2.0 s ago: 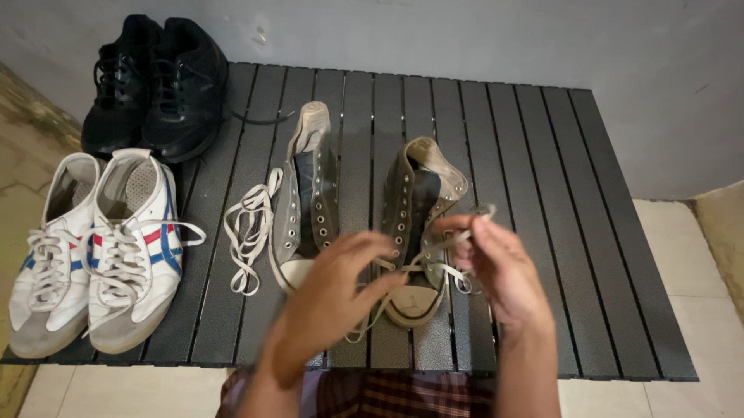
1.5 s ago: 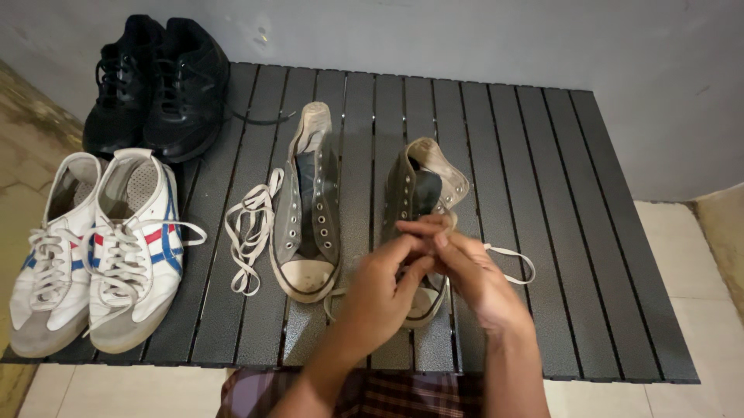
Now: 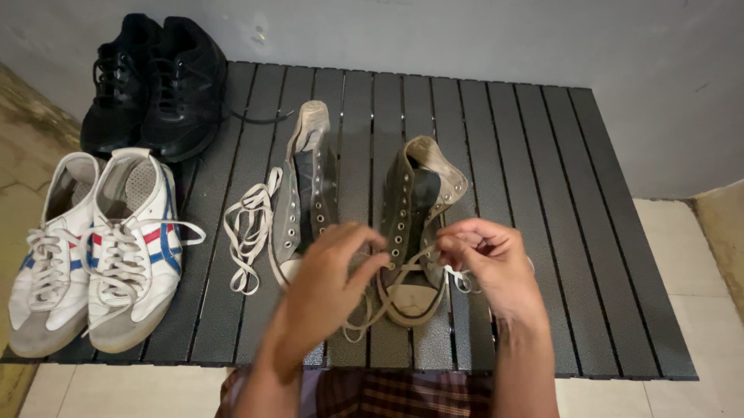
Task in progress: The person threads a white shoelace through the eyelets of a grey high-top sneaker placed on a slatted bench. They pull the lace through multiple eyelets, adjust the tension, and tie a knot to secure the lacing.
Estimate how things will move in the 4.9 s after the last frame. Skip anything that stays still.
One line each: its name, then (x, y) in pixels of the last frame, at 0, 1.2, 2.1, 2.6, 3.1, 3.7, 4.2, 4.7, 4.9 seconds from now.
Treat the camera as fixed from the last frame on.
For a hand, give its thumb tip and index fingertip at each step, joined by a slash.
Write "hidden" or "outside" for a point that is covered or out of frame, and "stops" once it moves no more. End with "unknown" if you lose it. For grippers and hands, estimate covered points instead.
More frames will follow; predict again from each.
white shoelace: (418, 260) (414, 268) (413, 268) (419, 268) (444, 269) stops
left hand: (385, 262)/(384, 255) (399, 240)/(396, 236) (400, 242)/(395, 234) (406, 245)/(400, 241) (423, 258)/(425, 250) (423, 258)/(426, 252) (412, 258)/(425, 247) (412, 262)/(427, 243) (414, 290)/(421, 251)
right hand: (444, 242)/(440, 240) (438, 246)/(442, 259) (430, 251)/(437, 253) (445, 253)/(439, 255) (447, 251)/(441, 250) (448, 252)/(442, 253) (451, 259)/(439, 250) (447, 260)/(442, 259) (447, 255)/(441, 258)

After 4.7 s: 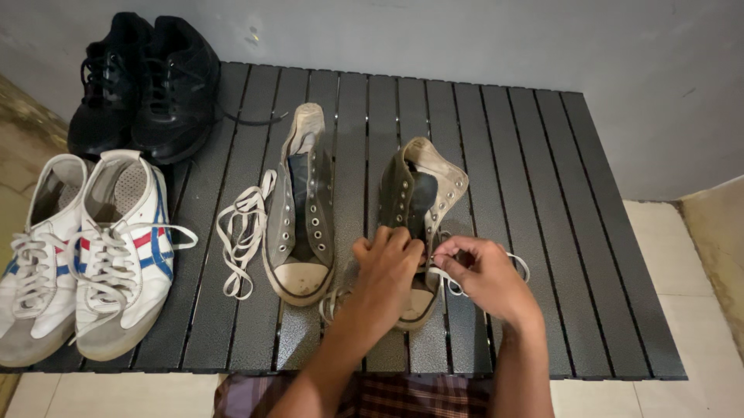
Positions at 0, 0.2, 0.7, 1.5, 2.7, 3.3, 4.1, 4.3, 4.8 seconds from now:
left hand: (406, 266)/(421, 246) (408, 294)/(416, 254) (415, 286)/(407, 258) (411, 256)/(403, 261) (412, 256)/(407, 261) (414, 258)/(404, 264) stops
right hand: (442, 263)/(436, 263) (441, 258)/(435, 262) (458, 255)/(449, 259) (485, 231)/(477, 238) (442, 264)/(439, 244) (437, 259)/(433, 255) (462, 253)/(453, 249) (467, 249)/(457, 247) (482, 239)/(471, 236)

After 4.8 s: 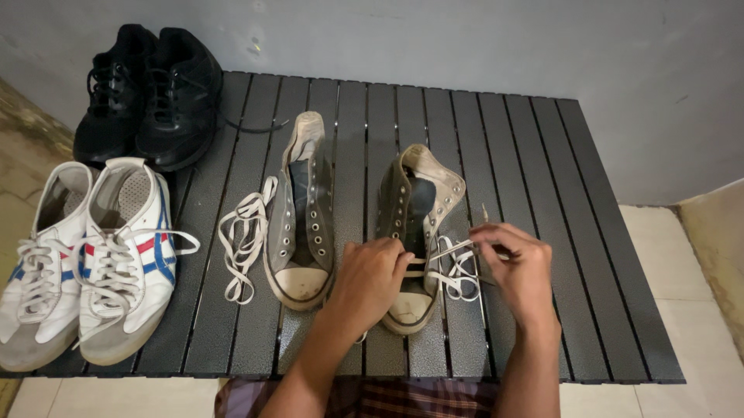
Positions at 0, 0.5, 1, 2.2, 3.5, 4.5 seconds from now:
right hand: (481, 242)/(470, 238) (489, 233)/(479, 231) (479, 244)/(469, 239) (451, 262)/(442, 255) (496, 238)/(493, 233) (434, 271)/(433, 260)

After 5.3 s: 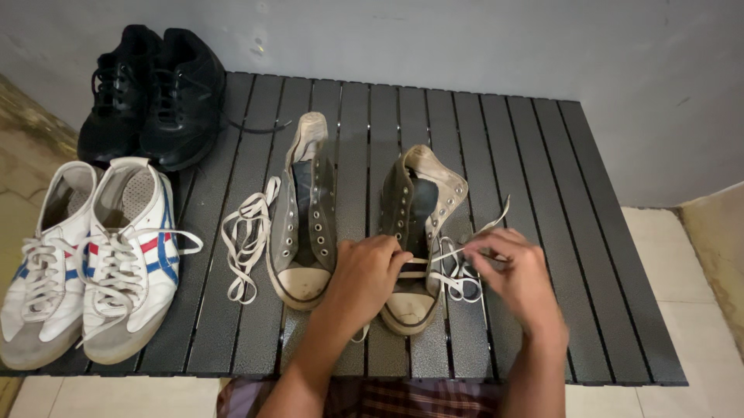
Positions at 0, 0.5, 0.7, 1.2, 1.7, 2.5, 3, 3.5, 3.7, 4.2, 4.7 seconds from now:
left hand: (409, 256)/(397, 263) (408, 254)/(395, 261) (407, 255)/(395, 260) (409, 255)/(399, 259) (408, 253)/(395, 257) (401, 251)/(398, 249) (393, 253)/(396, 245) (392, 253)/(395, 249) stops
right hand: (469, 253)/(464, 249) (495, 245)/(490, 242) (500, 242)/(497, 239) (443, 268)/(442, 251) (441, 272)/(439, 262) (470, 257)/(466, 251) (485, 256)/(478, 251) (470, 266)/(471, 246) (446, 274)/(446, 258) (439, 271)/(438, 262) (457, 260)/(452, 258)

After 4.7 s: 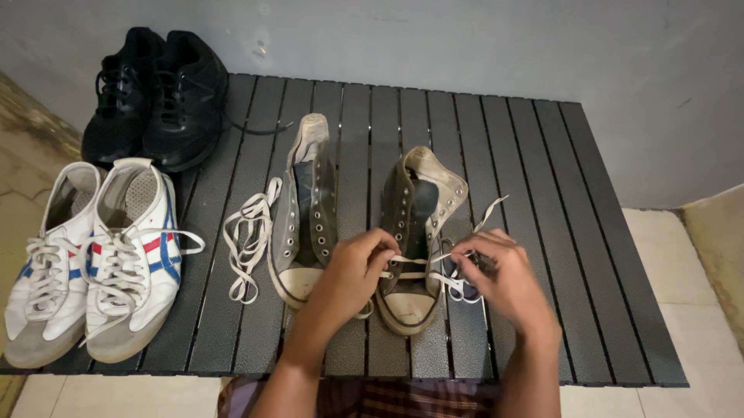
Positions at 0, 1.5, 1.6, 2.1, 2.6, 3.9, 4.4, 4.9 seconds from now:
right hand: (458, 259)/(453, 257) (441, 275)/(439, 256) (442, 272)/(440, 255) (458, 258)/(457, 252) (476, 252)/(476, 246) (436, 276)/(438, 264) (448, 261)/(443, 257) (460, 254)/(452, 254)

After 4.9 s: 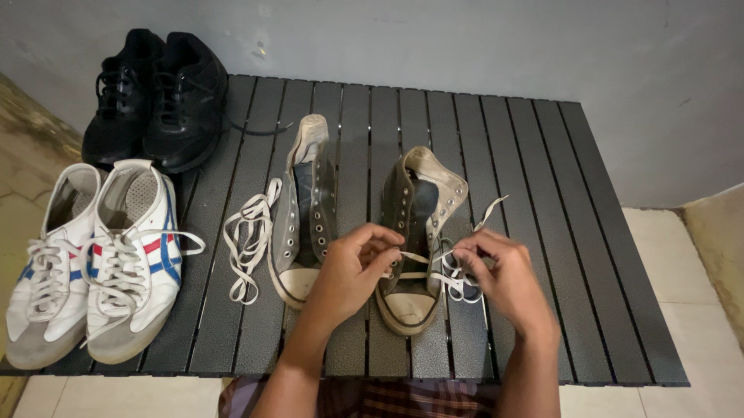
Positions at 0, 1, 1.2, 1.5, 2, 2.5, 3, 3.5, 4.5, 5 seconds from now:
white shoelace: (443, 269) (452, 265) (452, 264) (455, 262) (458, 260) (462, 259) (462, 259) (440, 271) (444, 266) (450, 261)
left hand: (400, 255)/(402, 245) (388, 252)/(390, 239) (392, 254)/(402, 243) (389, 265)/(407, 256) (394, 263)/(403, 251) (397, 264)/(400, 253) (402, 266)/(401, 256) stops
right hand: (460, 254)/(452, 254) (487, 242)/(482, 238) (493, 240)/(488, 235) (500, 238)/(497, 237) (515, 234)/(512, 233) (530, 234)/(527, 231) (537, 236)/(535, 233) (441, 259)/(439, 256) (454, 252)/(452, 253) (477, 241)/(475, 240)

